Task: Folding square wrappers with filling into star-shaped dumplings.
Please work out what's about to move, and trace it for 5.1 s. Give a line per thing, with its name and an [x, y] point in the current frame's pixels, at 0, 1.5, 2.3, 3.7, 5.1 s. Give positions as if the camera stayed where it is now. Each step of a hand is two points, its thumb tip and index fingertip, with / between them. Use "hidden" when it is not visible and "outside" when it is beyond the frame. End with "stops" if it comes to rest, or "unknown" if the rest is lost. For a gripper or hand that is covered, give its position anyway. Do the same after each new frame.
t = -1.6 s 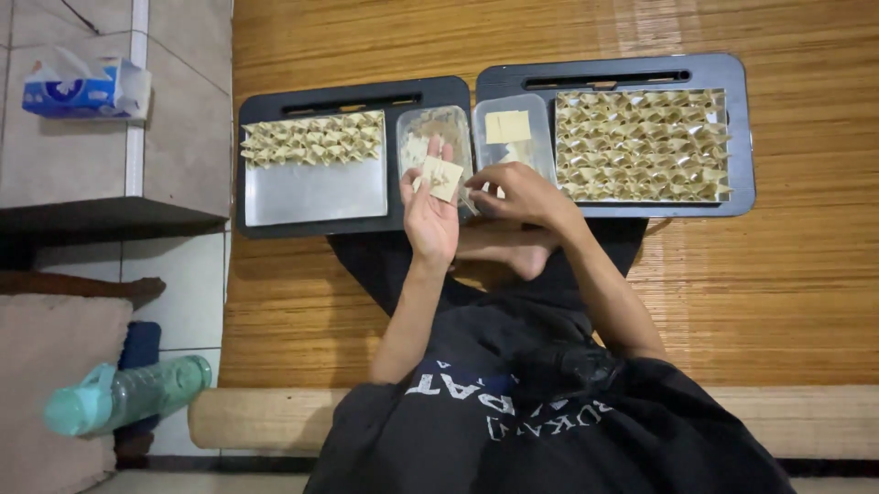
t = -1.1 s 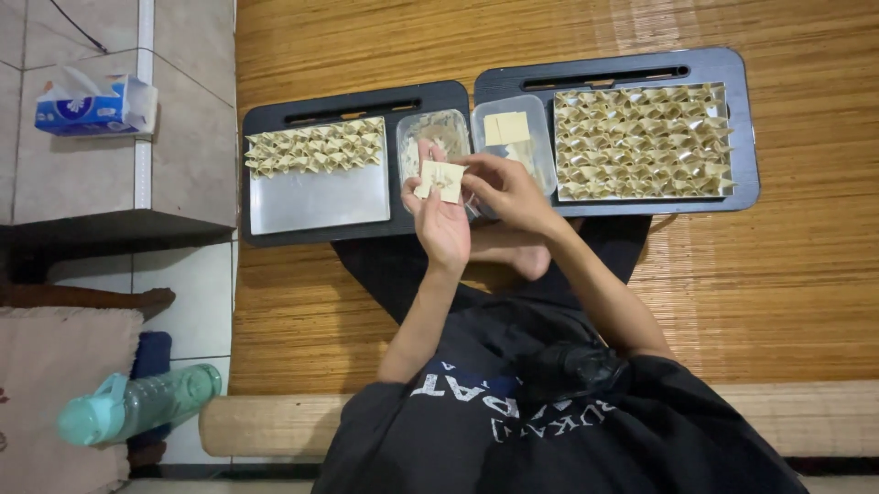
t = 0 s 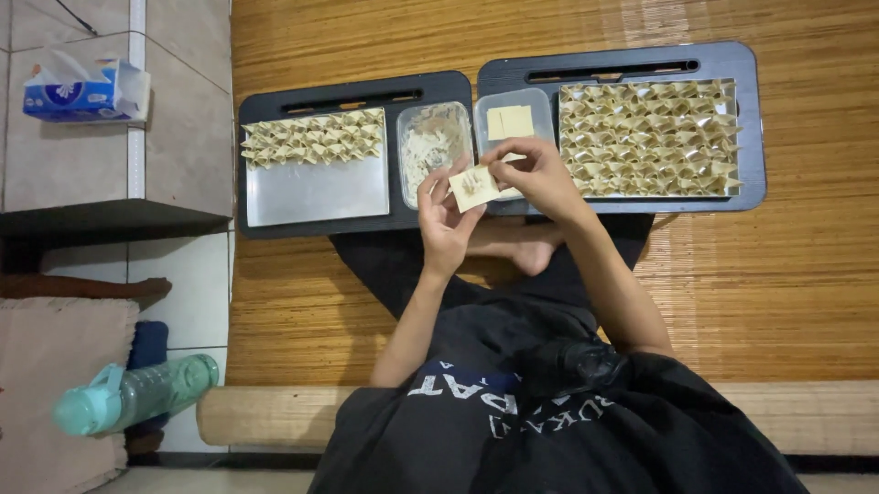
left hand: [486, 206]/[447, 171] [471, 189]/[455, 166] [467, 182]/[463, 168] [477, 178]/[471, 165] [474, 196]/[473, 184]
right hand: [493, 167]/[487, 162] [476, 179]/[467, 151] [479, 176]/[474, 160] [478, 173]/[477, 155] [492, 189]/[494, 180]

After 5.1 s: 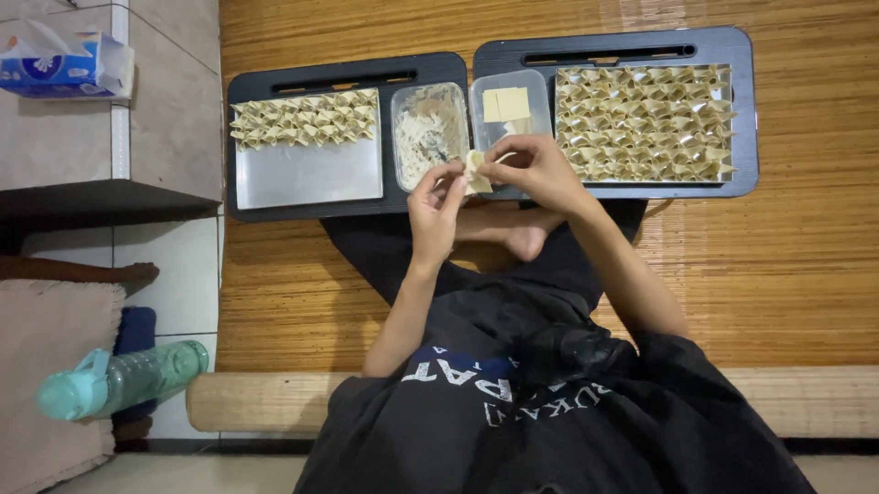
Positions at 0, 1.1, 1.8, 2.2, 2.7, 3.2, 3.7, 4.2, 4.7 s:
square dumpling wrapper with filling: [475, 173] [475, 199] [468, 192] [466, 195] [469, 195] [469, 184] [473, 187] [478, 173] [480, 178]
left hand: [465, 180]/[465, 168] [490, 215]/[453, 184] [478, 200]/[459, 175] [474, 198]/[464, 179] [477, 198]/[470, 184] [475, 189]/[463, 172] [484, 192]/[468, 172] [480, 179]/[469, 164] [492, 181]/[483, 165]
right hand: [484, 173]/[486, 163] [489, 190]/[488, 183] [482, 195]/[480, 180] [482, 195]/[479, 186] [483, 197]/[479, 188] [495, 185]/[490, 190] [488, 192]/[491, 181] [496, 183]/[500, 171] [494, 183]/[497, 169]

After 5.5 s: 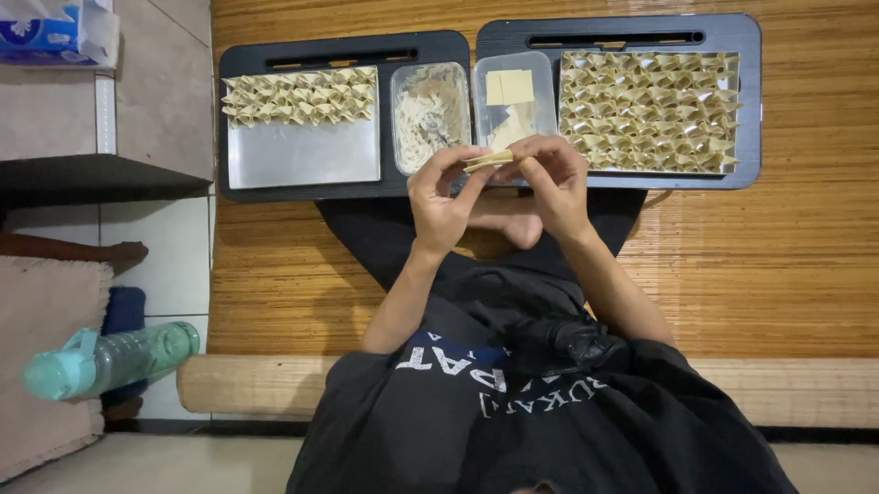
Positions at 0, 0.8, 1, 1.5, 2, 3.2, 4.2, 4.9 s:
square dumpling wrapper with filling: [489, 161] [493, 158] [501, 158] [509, 167] [506, 167] [485, 165] [492, 171] [487, 177]
left hand: [495, 167]/[483, 149] [493, 165]/[485, 150] [503, 162]/[494, 150] [505, 177]/[501, 162] [507, 170]/[501, 162] [486, 176]/[476, 158] [470, 169]/[477, 158] [478, 174]/[487, 162]
right hand: [521, 158]/[517, 155] [517, 163]/[522, 150] [516, 166]/[524, 158] [514, 187]/[519, 166] [507, 181]/[517, 160] [502, 167]/[505, 169] [509, 170]/[512, 158] [504, 180]/[503, 160]

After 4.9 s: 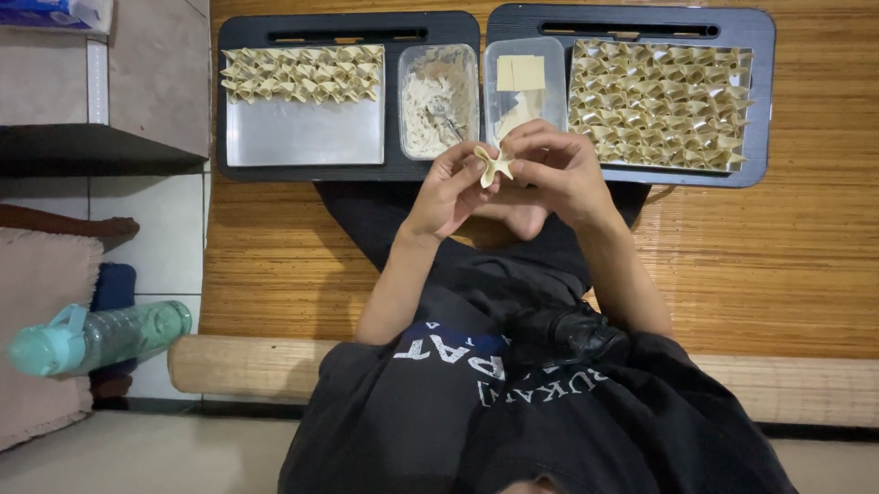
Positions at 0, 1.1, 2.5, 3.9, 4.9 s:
left hand: [484, 161]/[494, 149] [484, 155]/[494, 140] [505, 170]/[502, 162] [499, 169]/[493, 158] [489, 175]/[466, 154]
right hand: [510, 169]/[511, 148] [513, 165]/[515, 146] [511, 170]/[516, 157] [505, 166]/[507, 152] [493, 173]/[501, 164]

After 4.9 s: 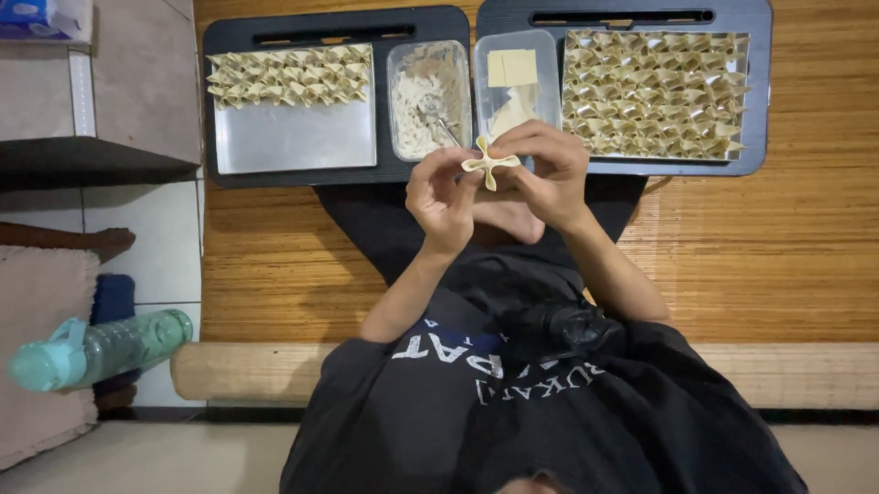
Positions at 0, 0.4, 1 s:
square dumpling wrapper with filling: [488, 162] [472, 139] [484, 162]
left hand: [481, 167]/[456, 147] [468, 157]/[435, 141] [478, 167]/[454, 140]

